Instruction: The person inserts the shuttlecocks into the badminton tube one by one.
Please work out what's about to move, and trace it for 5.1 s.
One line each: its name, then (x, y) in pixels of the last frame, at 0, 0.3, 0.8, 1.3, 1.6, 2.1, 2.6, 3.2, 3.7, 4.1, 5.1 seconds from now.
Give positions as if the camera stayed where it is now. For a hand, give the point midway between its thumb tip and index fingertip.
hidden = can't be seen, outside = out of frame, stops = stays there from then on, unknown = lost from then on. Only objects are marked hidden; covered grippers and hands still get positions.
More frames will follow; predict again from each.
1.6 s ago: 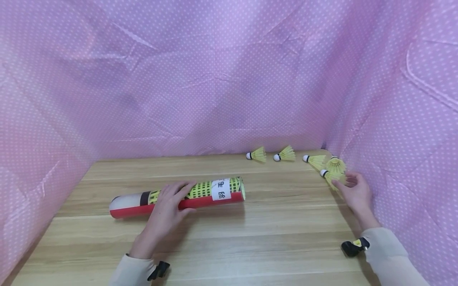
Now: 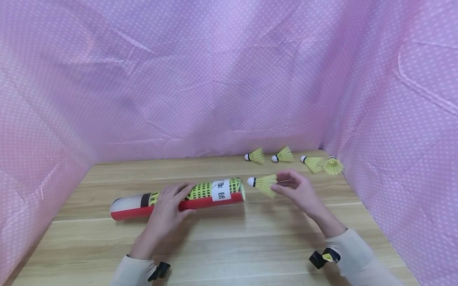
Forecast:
yellow shuttlecock: (263, 184) (252, 190) (247, 191) (247, 191) hidden hidden hidden hidden hidden hidden hidden
right hand: (273, 183) (260, 188) (249, 188) (245, 190) (243, 190) (244, 192) (243, 190) (262, 185) (300, 172) (316, 164) (313, 165)

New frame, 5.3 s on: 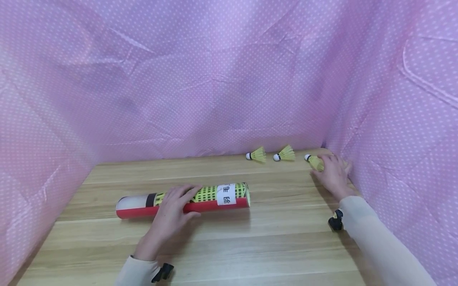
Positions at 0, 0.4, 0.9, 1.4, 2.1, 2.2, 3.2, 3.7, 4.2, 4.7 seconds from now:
yellow shuttlecock: (314, 162) (314, 162) (313, 163) (300, 165) (281, 175) (280, 178) (258, 194) (251, 195) stops
right hand: (316, 164) (318, 163) (315, 162) (307, 164) (290, 175) (289, 177) (263, 190) (255, 191) (251, 191) (248, 192)

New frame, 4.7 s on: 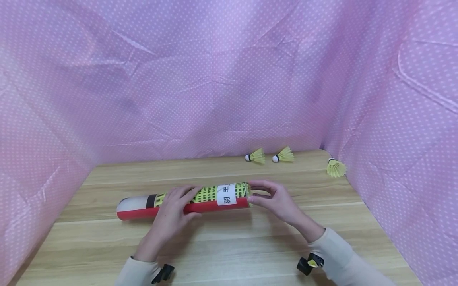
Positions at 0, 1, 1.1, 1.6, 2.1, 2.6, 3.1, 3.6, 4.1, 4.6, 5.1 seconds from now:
right hand: (246, 192) (248, 193) (247, 193) (246, 194) (247, 193) (247, 191) (256, 191) (292, 175) (332, 165) (339, 164) (341, 163)

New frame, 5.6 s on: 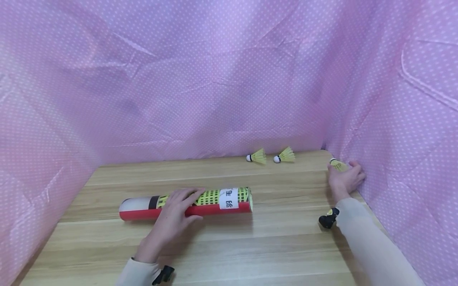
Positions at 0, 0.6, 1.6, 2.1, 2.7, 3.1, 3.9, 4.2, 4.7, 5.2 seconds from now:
yellow shuttlecock: (339, 165) (337, 166) (333, 166) (322, 171) (295, 180) (272, 191) (255, 201) stops
right hand: (343, 165) (343, 167) (340, 167) (330, 168) (304, 176) (283, 186) (258, 194) (258, 193) (252, 194) (252, 196)

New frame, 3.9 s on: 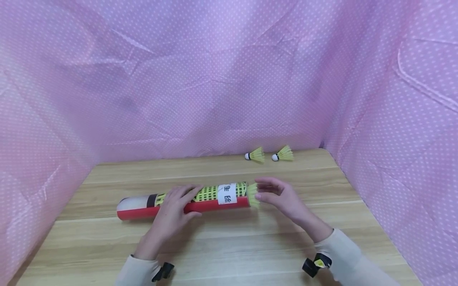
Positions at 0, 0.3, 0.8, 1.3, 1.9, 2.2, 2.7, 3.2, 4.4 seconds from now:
right hand: (256, 189) (255, 189) (249, 189) (249, 191) (245, 192) (247, 190) (257, 175) (260, 157) (260, 159)

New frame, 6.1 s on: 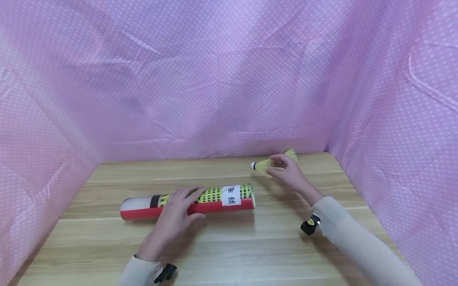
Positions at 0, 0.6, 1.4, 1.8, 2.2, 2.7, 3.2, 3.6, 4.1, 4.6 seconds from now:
yellow shuttlecock: (263, 166) (267, 184) (260, 220) (260, 219) (258, 224) (262, 223) (265, 222) (269, 202) (258, 182) (255, 186)
right hand: (268, 165) (277, 182) (264, 218) (263, 225) (260, 229) (265, 228) (271, 232) (276, 213) (268, 192) (263, 187)

